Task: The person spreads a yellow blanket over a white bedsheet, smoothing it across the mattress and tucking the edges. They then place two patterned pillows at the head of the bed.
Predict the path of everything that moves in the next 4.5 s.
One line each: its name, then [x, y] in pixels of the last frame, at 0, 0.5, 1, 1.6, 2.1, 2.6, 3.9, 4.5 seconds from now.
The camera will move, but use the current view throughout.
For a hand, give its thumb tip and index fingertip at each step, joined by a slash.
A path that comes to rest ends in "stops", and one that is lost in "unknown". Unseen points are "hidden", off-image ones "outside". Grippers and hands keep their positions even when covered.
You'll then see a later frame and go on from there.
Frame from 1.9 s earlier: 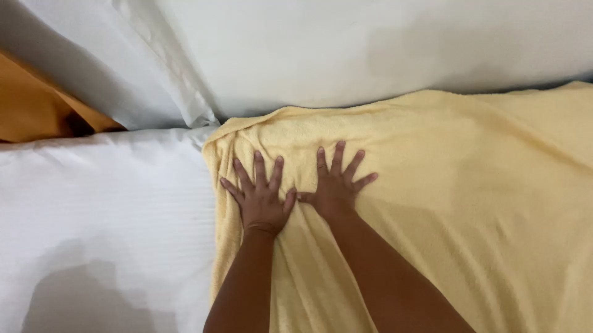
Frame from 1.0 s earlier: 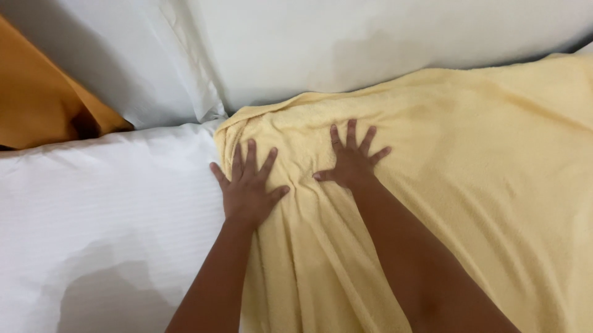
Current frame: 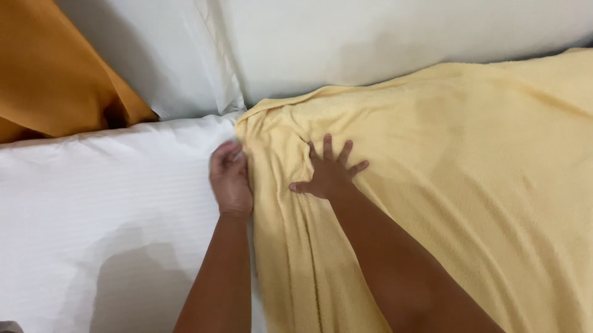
yellow blanket: [434, 192] [431, 193] [430, 194] [422, 184] [421, 180] [415, 183] [429, 168] [441, 167]
left hand: [243, 158]/[233, 144] [262, 150]/[269, 153] [248, 163]/[261, 152] [187, 104]/[178, 103] [236, 110]/[221, 111] [268, 149]/[236, 115] [269, 139]/[237, 104] [242, 158]/[227, 128]
right hand: [289, 189]/[313, 145] [285, 194]/[310, 144] [281, 189]/[310, 142] [280, 183]/[309, 135] [282, 183]/[310, 134] [282, 186]/[312, 134] [287, 180]/[317, 128] [285, 177]/[316, 124]

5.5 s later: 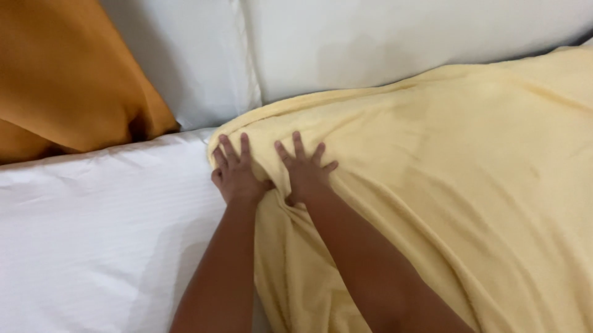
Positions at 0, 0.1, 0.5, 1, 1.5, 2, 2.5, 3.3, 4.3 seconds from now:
yellow blanket: [426, 192] [423, 191] [420, 185] [427, 191] [422, 186] [414, 180] [417, 181] [411, 188] [392, 198]
left hand: [276, 185]/[241, 135] [275, 185]/[241, 135] [254, 170]/[240, 144] [249, 173]/[220, 163] [209, 159]/[201, 159] [174, 159]/[174, 153] [220, 145]/[185, 114] [181, 206]/[182, 181] [187, 188]/[169, 165]
right hand: [286, 204]/[277, 143] [289, 203]/[277, 139] [290, 199]/[276, 135] [293, 199]/[281, 136] [290, 202]/[277, 138] [285, 206]/[271, 143] [286, 203]/[275, 139] [290, 202]/[277, 137] [211, 217]/[209, 153]

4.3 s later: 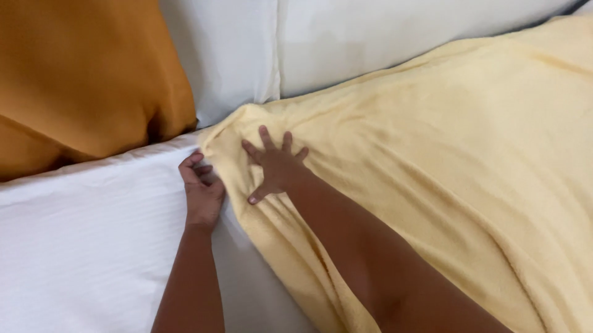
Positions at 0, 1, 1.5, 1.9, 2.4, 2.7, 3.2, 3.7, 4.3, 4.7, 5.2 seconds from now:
yellow blanket: [431, 174] [389, 183] [397, 182] [399, 186] [400, 187] [400, 191] [388, 193] [379, 195] [377, 194] [361, 194] [367, 193]
left hand: [222, 179]/[201, 156] [226, 205]/[222, 177] [231, 206]/[237, 194] [233, 199]/[234, 183] [227, 196]/[231, 182] [223, 194]/[227, 181] [221, 191]/[228, 182] [221, 192]/[230, 188] [156, 147]/[148, 141] [180, 174]/[156, 169] [131, 157]/[121, 157]
right hand: [254, 206]/[243, 142] [238, 209]/[232, 145] [236, 208]/[236, 149] [237, 201]/[239, 147] [238, 208]/[234, 144] [229, 187]/[234, 148] [238, 192]/[229, 148] [245, 188]/[232, 149] [242, 175]/[233, 154] [244, 171]/[234, 150] [242, 185]/[233, 150]

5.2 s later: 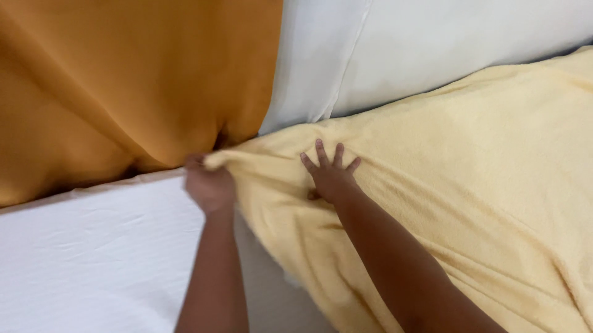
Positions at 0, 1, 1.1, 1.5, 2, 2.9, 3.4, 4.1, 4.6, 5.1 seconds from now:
yellow blanket: [454, 192] [448, 190] [447, 192] [441, 194] [443, 191] [442, 183] [440, 181] [447, 167] [421, 170] [409, 170]
left hand: [216, 158]/[206, 158] [290, 195]/[292, 180] [275, 186]/[281, 174] [166, 146]/[155, 142] [243, 169]/[239, 149] [252, 202]/[228, 173] [245, 201]/[228, 174] [245, 195]/[228, 167] [234, 190]/[211, 162] [212, 190]/[195, 167]
right hand: [314, 187]/[303, 153] [320, 192]/[303, 152] [316, 183]/[302, 152] [311, 198]/[304, 153] [309, 199]/[303, 154] [308, 197]/[298, 153] [308, 199]/[300, 154] [309, 195]/[302, 149] [305, 186]/[298, 142] [305, 172]/[300, 139]

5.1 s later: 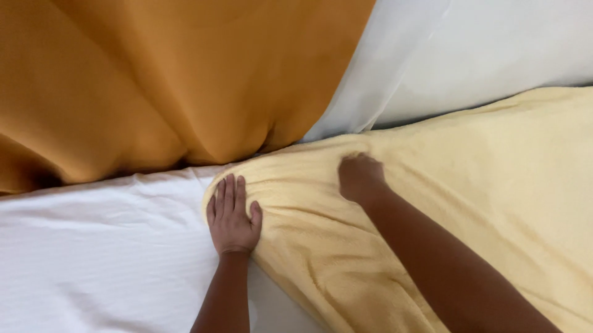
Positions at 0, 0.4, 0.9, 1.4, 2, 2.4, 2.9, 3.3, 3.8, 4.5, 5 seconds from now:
yellow blanket: [463, 205] [451, 202] [437, 191] [434, 191] [450, 203] [464, 227] [457, 222] [454, 221] [455, 221] [452, 221] [449, 218]
left hand: [254, 202]/[239, 177] [250, 199]/[245, 185] [252, 199]/[250, 186] [250, 201]/[241, 173] [254, 198]/[242, 173] [252, 199]/[249, 179] [241, 210]/[245, 207] [258, 217]/[216, 203] [295, 229]/[286, 206] [230, 207]/[231, 206] [189, 179]/[184, 172]
right hand: [346, 190]/[343, 155] [299, 169]/[290, 158] [287, 169]/[273, 152] [267, 152]/[269, 131] [275, 227]/[284, 169] [284, 227]/[293, 170] [286, 227]/[293, 171] [287, 226]/[292, 171] [297, 226]/[292, 173] [278, 217]/[293, 175] [282, 213]/[298, 172]

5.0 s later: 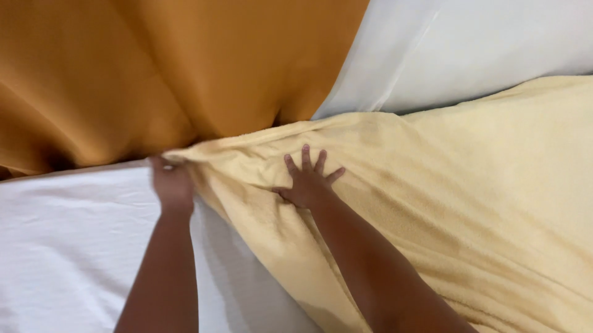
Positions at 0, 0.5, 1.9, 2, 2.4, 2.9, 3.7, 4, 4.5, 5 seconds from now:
yellow blanket: [435, 200] [438, 201] [425, 205] [423, 207] [424, 206] [416, 192] [400, 185] [408, 192] [400, 208] [392, 223]
left hand: [178, 161]/[174, 154] [246, 198]/[226, 188] [181, 173]/[139, 152] [189, 185]/[163, 154] [228, 190]/[201, 162] [221, 186]/[198, 169] [214, 188]/[199, 167] [219, 180]/[191, 161] [215, 181]/[185, 150] [207, 182]/[186, 151]
right hand: [271, 195]/[288, 156] [278, 192]/[289, 154] [285, 195]/[290, 160] [288, 195]/[289, 161] [277, 196]/[292, 160] [255, 156]/[253, 134] [257, 218]/[262, 165] [262, 218]/[265, 170] [258, 222]/[260, 173] [251, 224]/[257, 173]

